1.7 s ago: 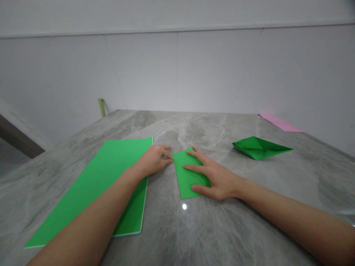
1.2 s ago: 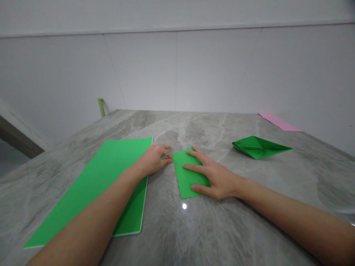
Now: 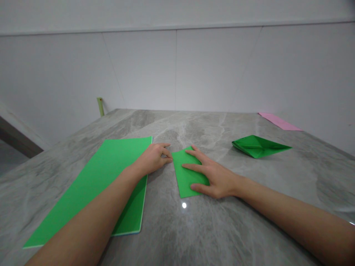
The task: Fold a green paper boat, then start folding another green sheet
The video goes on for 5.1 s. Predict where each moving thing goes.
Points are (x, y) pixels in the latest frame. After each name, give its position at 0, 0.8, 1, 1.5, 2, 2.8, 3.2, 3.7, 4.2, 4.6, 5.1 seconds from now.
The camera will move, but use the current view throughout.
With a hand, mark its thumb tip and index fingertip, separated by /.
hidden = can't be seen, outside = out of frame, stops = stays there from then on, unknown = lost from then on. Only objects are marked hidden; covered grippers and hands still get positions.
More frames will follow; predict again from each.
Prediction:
left hand: (172, 159)/(173, 160) (184, 182)/(176, 164) (185, 188)/(177, 162) (186, 195)/(182, 158) (185, 195)/(182, 156) (185, 199)/(186, 156) (191, 196)/(188, 155) (191, 196)/(187, 155) (188, 195)/(186, 155) (184, 177)/(186, 158) (172, 158)/(173, 155)
right hand: (193, 191)/(183, 166) (192, 192)/(182, 167) (192, 192)/(182, 167) (192, 192)/(182, 166) (191, 191)/(179, 166) (192, 190)/(181, 165) (192, 191)/(181, 165) (192, 180)/(186, 164) (193, 173)/(192, 162) (194, 174)/(193, 164) (193, 175)/(190, 166)

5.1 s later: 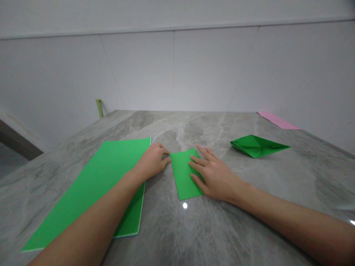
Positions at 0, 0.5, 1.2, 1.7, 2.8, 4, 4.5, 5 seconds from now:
folded green paper sheet: (189, 174) (189, 174) (190, 172) (190, 170) (198, 169) (201, 173) (202, 173) (200, 169)
left hand: (171, 159)/(172, 156) (171, 159)/(173, 153) (173, 159)/(173, 154) (174, 161)/(173, 152) (186, 156)/(184, 149) (193, 159)/(192, 164) (194, 160)/(192, 167) (193, 156)/(193, 161)
right hand: (192, 176)/(189, 167) (187, 206)/(180, 171) (186, 201)/(181, 169) (186, 194)/(182, 167) (202, 151)/(204, 141) (206, 146)/(210, 150) (207, 145)/(211, 148) (202, 149)/(200, 153)

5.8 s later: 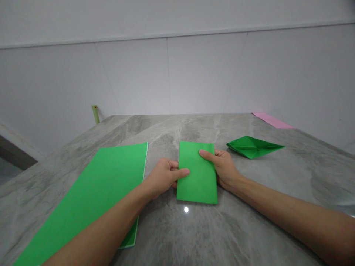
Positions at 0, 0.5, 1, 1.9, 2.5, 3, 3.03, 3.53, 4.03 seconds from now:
folded green paper sheet: (197, 172) (197, 173) (194, 176) (194, 179) (193, 180) (215, 233) (214, 232) (203, 218) (177, 197)
left hand: (195, 172)/(192, 178) (194, 172)/(191, 179) (193, 170)/(187, 181) (192, 172)/(185, 183) (189, 169)/(186, 177) (201, 183)/(190, 191) (201, 183)/(189, 192) (187, 169)/(179, 178) (170, 157)/(164, 165)
right hand: (199, 152)/(198, 155) (199, 153)/(197, 157) (198, 155)/(195, 160) (205, 149)/(210, 162) (201, 153)/(209, 169) (192, 189)/(214, 192) (192, 188)/(214, 193) (189, 183)/(210, 185) (187, 182)/(207, 190)

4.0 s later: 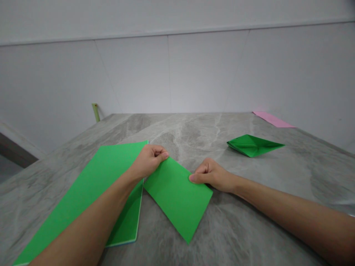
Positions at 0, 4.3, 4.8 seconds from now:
folded green paper sheet: (177, 194) (172, 182) (175, 185)

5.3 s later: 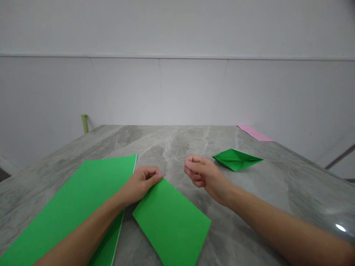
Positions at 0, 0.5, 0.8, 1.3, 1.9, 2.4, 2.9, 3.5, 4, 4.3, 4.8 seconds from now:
folded green paper sheet: (172, 222) (175, 193) (172, 183) (171, 165) (164, 155) (168, 162) (174, 165) (176, 163) (175, 165) (170, 162) (167, 160)
left hand: (165, 175)/(155, 186) (149, 157)/(157, 179) (170, 173)/(168, 185) (162, 164)/(159, 179) (177, 179)/(168, 197) (173, 179)/(164, 201) (176, 180)/(170, 202) (180, 201)/(183, 210) (172, 198)/(167, 210) (167, 194)/(154, 206) (163, 169)/(166, 171)
right hand: (185, 165)/(190, 169) (182, 168)/(185, 181) (181, 167)/(182, 177) (174, 177)/(178, 191) (171, 181)/(180, 196) (169, 194)/(185, 203) (167, 205)/(174, 210) (171, 195)/(181, 205) (171, 190)/(177, 200) (180, 171)/(182, 185) (190, 162)/(191, 175)

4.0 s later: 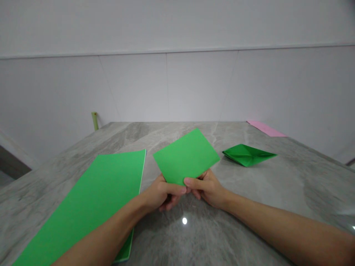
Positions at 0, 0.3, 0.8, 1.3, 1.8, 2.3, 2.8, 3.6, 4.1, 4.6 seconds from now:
folded green paper sheet: (186, 158) (182, 156) (178, 154) (184, 163) (183, 167) (182, 168) (179, 175) (186, 193) (176, 202) (177, 214)
left hand: (185, 190)/(180, 201) (180, 186)/(167, 197) (175, 162)/(177, 165) (176, 164)/(175, 169) (172, 159)/(172, 165) (170, 158)/(172, 164) (165, 153)/(163, 157) (184, 169)/(182, 177) (178, 165)/(172, 178) (185, 176)/(174, 188)
right hand: (184, 182)/(189, 192) (192, 164)/(194, 179) (201, 155)/(202, 169) (197, 157)/(196, 164) (196, 156)/(196, 164) (196, 156)/(196, 165) (202, 157)/(195, 174) (189, 164)/(194, 177) (186, 173)/(185, 178) (184, 175)/(184, 176)

